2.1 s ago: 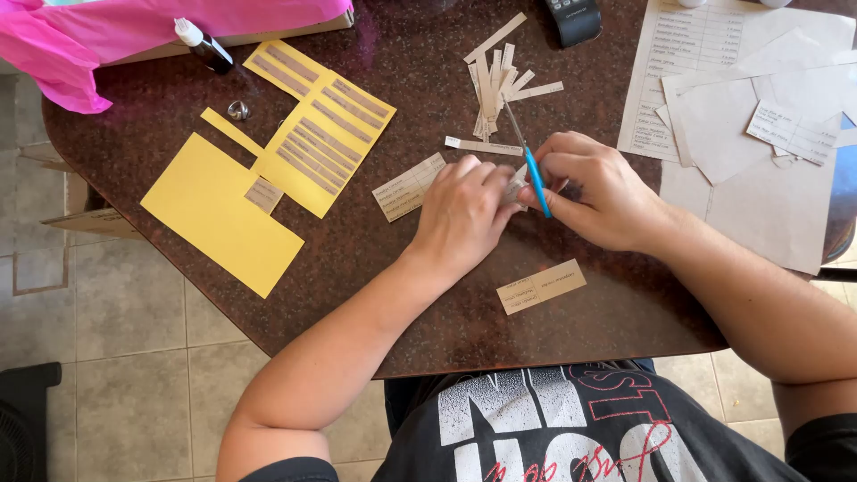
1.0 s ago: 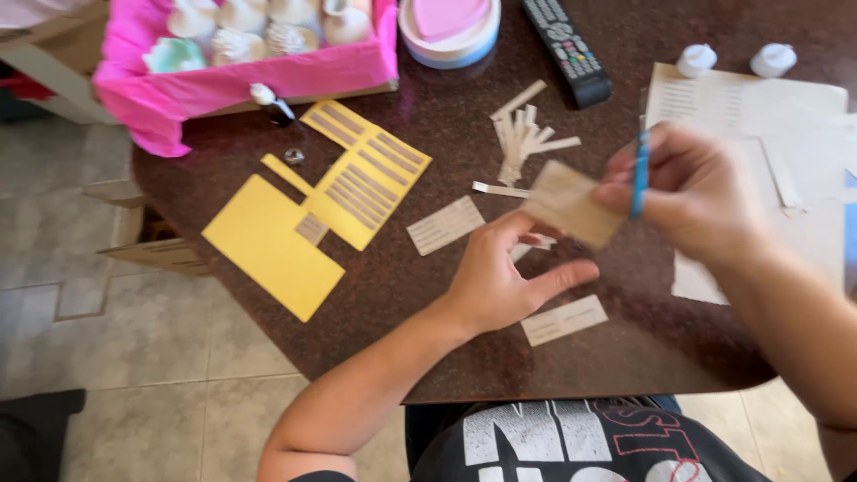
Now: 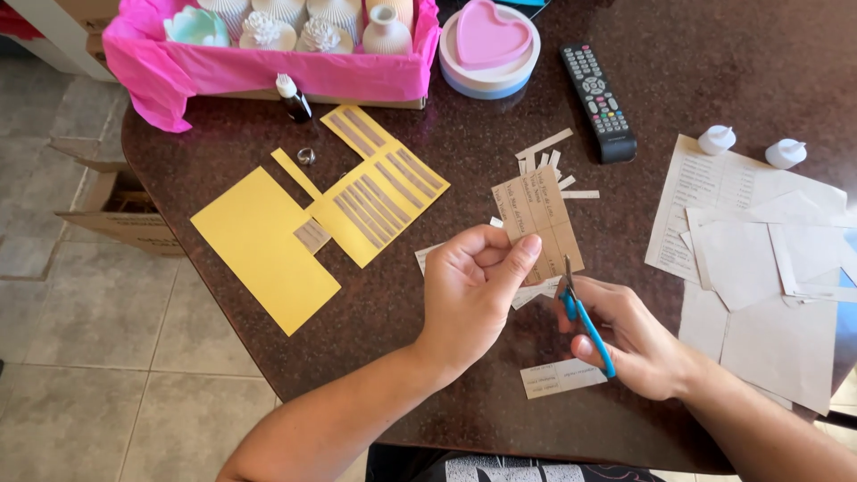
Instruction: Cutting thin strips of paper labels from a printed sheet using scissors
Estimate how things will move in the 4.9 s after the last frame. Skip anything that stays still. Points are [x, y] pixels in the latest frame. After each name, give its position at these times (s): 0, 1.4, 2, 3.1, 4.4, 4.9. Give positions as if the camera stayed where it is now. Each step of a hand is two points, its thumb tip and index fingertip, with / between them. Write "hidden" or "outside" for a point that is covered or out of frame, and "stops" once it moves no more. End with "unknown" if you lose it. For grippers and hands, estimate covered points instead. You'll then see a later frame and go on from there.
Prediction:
brown printed label card: [538, 224] [527, 218] [525, 219] [534, 249] [546, 265] [541, 270]
left hand: [535, 244]/[526, 262] [529, 241]/[510, 264] [526, 244]/[509, 261] [538, 255]/[543, 240] [554, 270]/[549, 279] [541, 260]/[542, 258]
right hand: [574, 342]/[571, 334] [565, 333]/[578, 344] [563, 330]/[582, 342] [566, 347]/[580, 357] stops

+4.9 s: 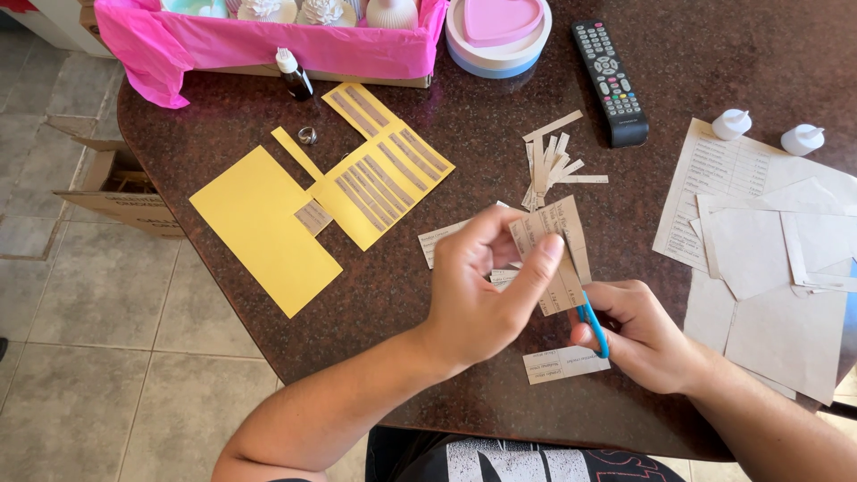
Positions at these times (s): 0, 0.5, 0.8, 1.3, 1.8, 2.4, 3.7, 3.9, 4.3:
blue-handled scissors: [585, 300] [588, 297] [585, 295] [587, 292] [586, 291] [660, 268] [582, 295] stops
brown printed label card: [553, 253] [559, 270] [559, 268] [562, 273] [560, 270] [556, 261] [546, 204] stops
left hand: [551, 243]/[551, 242] [555, 242]/[553, 254] [558, 241]/[557, 251] [562, 246]/[561, 256] [560, 243]/[559, 255] [556, 232]/[556, 244] [552, 238]/[548, 249] stops
right hand: [570, 328]/[583, 343] [579, 326]/[577, 340] [571, 324]/[574, 340] [569, 322]/[571, 335] [572, 323]/[578, 342] [688, 304]/[619, 334] [579, 326]/[574, 330] stops

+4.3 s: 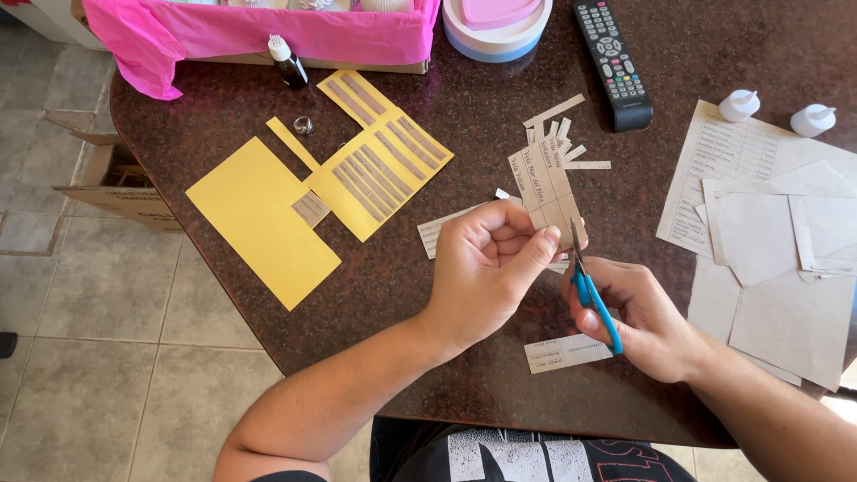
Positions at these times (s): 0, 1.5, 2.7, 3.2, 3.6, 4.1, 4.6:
blue-handled scissors: [584, 281] [586, 278] [586, 288] [585, 286] [590, 283] [591, 300] [591, 286]
brown printed label card: [548, 195] [556, 202] [554, 227] [555, 228] [564, 237] [562, 250] [566, 262]
left hand: [550, 233]/[547, 243] [570, 240]/[564, 248] [548, 228]/[539, 243] [546, 231]/[541, 244] [555, 241]/[547, 253] [544, 220]/[541, 226] [563, 238]/[562, 234]
right hand: [577, 317]/[577, 321] [573, 308]/[582, 328] [577, 314]/[587, 330] [574, 313]/[585, 329] [573, 309]/[584, 326] [570, 318]/[587, 331] [581, 323]/[594, 325]

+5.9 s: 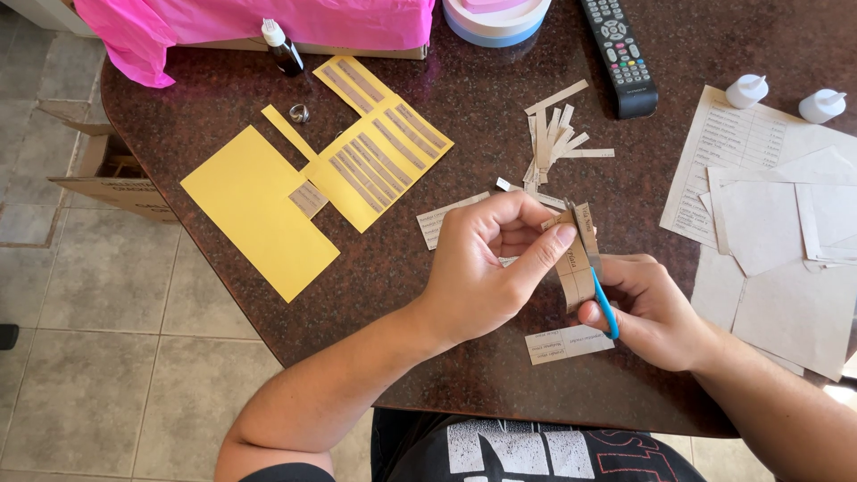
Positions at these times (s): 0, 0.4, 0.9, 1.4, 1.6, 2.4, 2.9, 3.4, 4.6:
blue-handled scissors: [593, 273] [592, 272] [629, 272] [654, 266] [695, 251] [583, 286] [579, 282] stops
brown printed label card: [573, 254] [570, 256] [567, 253] [574, 253] [603, 217] [549, 178] [550, 191] [548, 193] [542, 187]
left hand: [571, 233]/[562, 242] [569, 232]/[558, 240] [555, 212]/[548, 224] [584, 232]/[580, 236] [598, 261]/[592, 255] [545, 218]/[544, 222] [551, 229]/[543, 239] stops
right hand: [583, 313]/[581, 316] [582, 308]/[590, 315] [665, 317]/[624, 349] [589, 282]/[610, 274] [616, 256]/[651, 256] [574, 322]/[573, 320] [572, 318]/[570, 314] [572, 321]/[571, 315] [572, 315]/[587, 321]

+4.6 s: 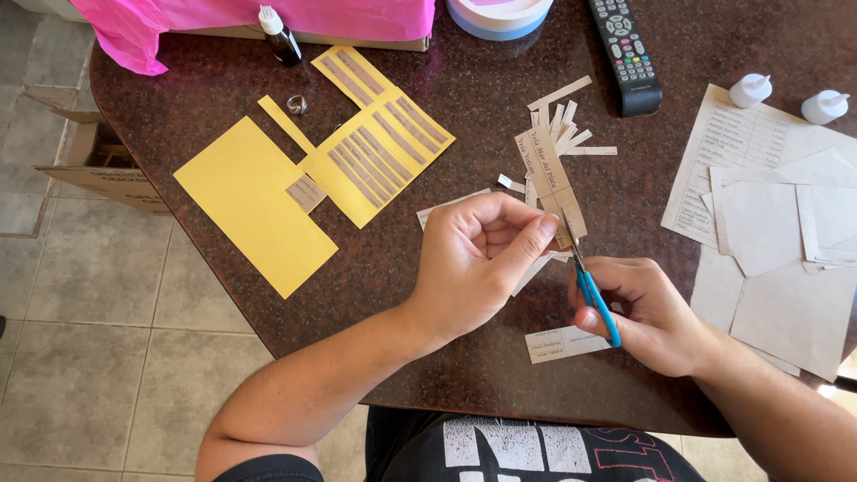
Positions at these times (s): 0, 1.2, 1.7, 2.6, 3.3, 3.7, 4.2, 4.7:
blue-handled scissors: [585, 278] [585, 285] [589, 286] [593, 293] [592, 294] [593, 294] [593, 287] [593, 286]
brown printed label card: [550, 185] [559, 207] [565, 217] [571, 245] [570, 245] [569, 246] [576, 259] [577, 259]

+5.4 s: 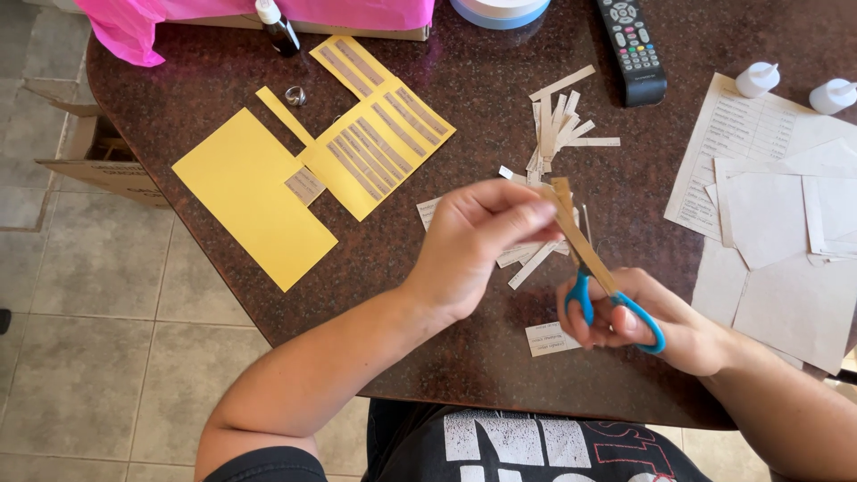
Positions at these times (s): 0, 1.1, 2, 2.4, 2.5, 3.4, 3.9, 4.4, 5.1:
blue-handled scissors: [599, 284] [794, 215] [833, 223] [794, 303] [767, 323] hidden hidden [762, 316] [744, 338]
sheet printed with a table: [726, 142] [726, 142] [681, 160] [664, 163] stops
blank beige paper sheet: [795, 308] [830, 278] [752, 249] [757, 241] [753, 241] [736, 271] [736, 271] [736, 271] [743, 265]
left hand: [549, 215]/[554, 209] [656, 305]/[672, 257] [624, 299]/[642, 229] [638, 267]/[633, 285] [634, 269]/[630, 287] [536, 230]/[549, 219] [451, 251]/[446, 187] [458, 246]/[453, 201] [455, 246]/[449, 203]
right hand: [620, 318]/[593, 343] [771, 241]/[733, 218] [795, 250]/[781, 204] [766, 334]/[784, 325] [750, 355]/[782, 338] unknown

